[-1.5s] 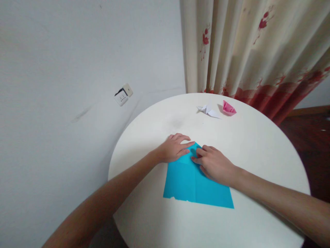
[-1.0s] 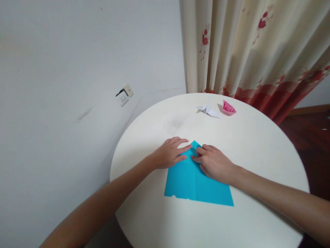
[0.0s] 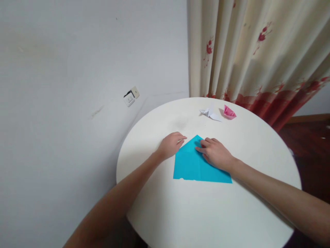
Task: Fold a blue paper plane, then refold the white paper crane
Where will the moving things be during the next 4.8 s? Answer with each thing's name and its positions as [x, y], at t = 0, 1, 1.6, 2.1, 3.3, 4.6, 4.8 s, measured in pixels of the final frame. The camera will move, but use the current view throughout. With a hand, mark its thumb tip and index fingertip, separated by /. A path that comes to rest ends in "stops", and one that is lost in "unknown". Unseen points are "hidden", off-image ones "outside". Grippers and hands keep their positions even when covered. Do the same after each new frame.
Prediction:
left hand: [184, 140]/[187, 140] [195, 148]/[200, 142] [195, 150]/[202, 148] [197, 153]/[201, 148] [196, 153]/[202, 148] [187, 137]/[193, 137] [187, 139]/[191, 137]
right hand: [202, 153]/[196, 151] [203, 140]/[201, 139] [205, 135]/[199, 133] [202, 139]/[201, 131] [218, 166]/[217, 145] [201, 147]/[197, 146] [202, 149]/[194, 149]

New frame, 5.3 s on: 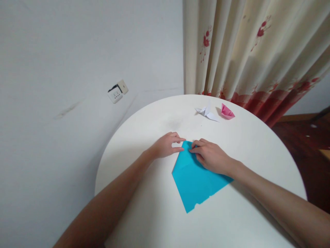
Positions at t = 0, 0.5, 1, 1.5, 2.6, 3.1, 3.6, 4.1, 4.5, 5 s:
left hand: [184, 150]/[187, 141] [185, 159]/[190, 145] [185, 160]/[190, 147] [183, 147]/[188, 140] [187, 150]/[190, 146] [187, 151]/[191, 145] [190, 154]/[193, 151] [190, 155]/[195, 155] [191, 157]/[196, 157] [191, 154]/[195, 154]
right hand: [196, 154]/[190, 155] [193, 152]/[188, 152] [191, 156]/[188, 151] [191, 156]/[187, 144] [193, 156]/[188, 142] [197, 148]/[187, 142] [197, 146]/[191, 146] [197, 155]/[190, 147] [194, 159]/[190, 150] [194, 159]/[189, 149]

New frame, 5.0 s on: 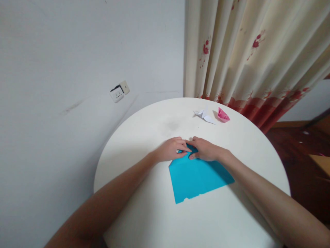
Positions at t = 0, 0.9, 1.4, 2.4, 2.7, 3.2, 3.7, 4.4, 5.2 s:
blue paper sheet: [197, 173] [196, 172] [196, 172] [195, 175] [196, 172] [194, 179] [191, 177] [188, 171] [189, 177]
left hand: [187, 153]/[191, 153] [176, 147]/[186, 147] [176, 156]/[180, 154] [187, 148]/[187, 147] [183, 144]/[182, 141] [187, 158]/[185, 141] [189, 158]/[186, 146] [188, 148]/[186, 150] [188, 153]/[186, 154]
right hand: [190, 158]/[186, 148] [190, 159]/[185, 142] [190, 159]/[185, 141] [191, 158]/[185, 144] [203, 139]/[199, 136] [197, 157]/[200, 150] [196, 152]/[196, 152] [191, 152]/[196, 154] [194, 145]/[194, 144]

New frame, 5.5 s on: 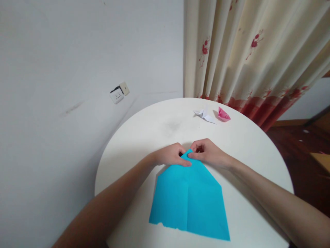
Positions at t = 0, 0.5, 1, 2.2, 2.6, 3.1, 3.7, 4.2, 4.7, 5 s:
blue paper sheet: [188, 196] [189, 158] [182, 150] [200, 163] [202, 168] [197, 169] [196, 168] [196, 169] [198, 168] [199, 165]
left hand: [193, 167]/[182, 166] [179, 136]/[181, 128] [198, 171]/[197, 151] [209, 193]/[217, 166] [212, 204]/[220, 182] [212, 202]/[211, 187] [213, 196]/[211, 186] [211, 193]/[212, 189] [205, 187]/[209, 188] [204, 180]/[208, 182]
right hand: [188, 156]/[193, 156] [201, 133]/[207, 136] [207, 134]/[205, 133] [215, 146]/[210, 146] [229, 189]/[221, 185] [222, 190]/[216, 189] [225, 193]/[229, 196] [228, 192]/[223, 191] [237, 184]/[231, 185] [231, 188]/[230, 191]

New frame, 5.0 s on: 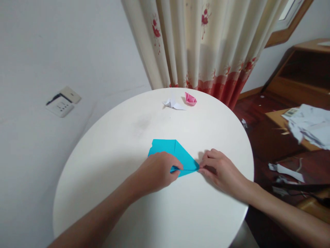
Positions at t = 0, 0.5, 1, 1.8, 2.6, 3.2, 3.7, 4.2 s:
right hand: [202, 169]/[202, 172] [202, 168]/[202, 173] [202, 166]/[201, 170] [203, 167]/[201, 172] [206, 163]/[205, 167] [200, 189]/[195, 171] [205, 168]/[203, 172] [204, 168]/[202, 173]

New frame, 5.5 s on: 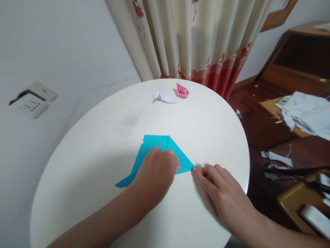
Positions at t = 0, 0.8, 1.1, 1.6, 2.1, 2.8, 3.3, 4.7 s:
left hand: [178, 166]/[173, 172] [176, 165]/[174, 172] [177, 165]/[174, 172] [176, 166]/[174, 172] [173, 177]/[181, 169] [180, 187]/[181, 165] [186, 200]/[187, 169] [185, 194]/[188, 168]
right hand: [206, 186]/[193, 173] [209, 184]/[197, 170] [206, 185]/[195, 172] [205, 185]/[194, 170] [207, 187]/[194, 170] [207, 185]/[193, 170] [208, 186]/[194, 171] [194, 186]/[190, 170]

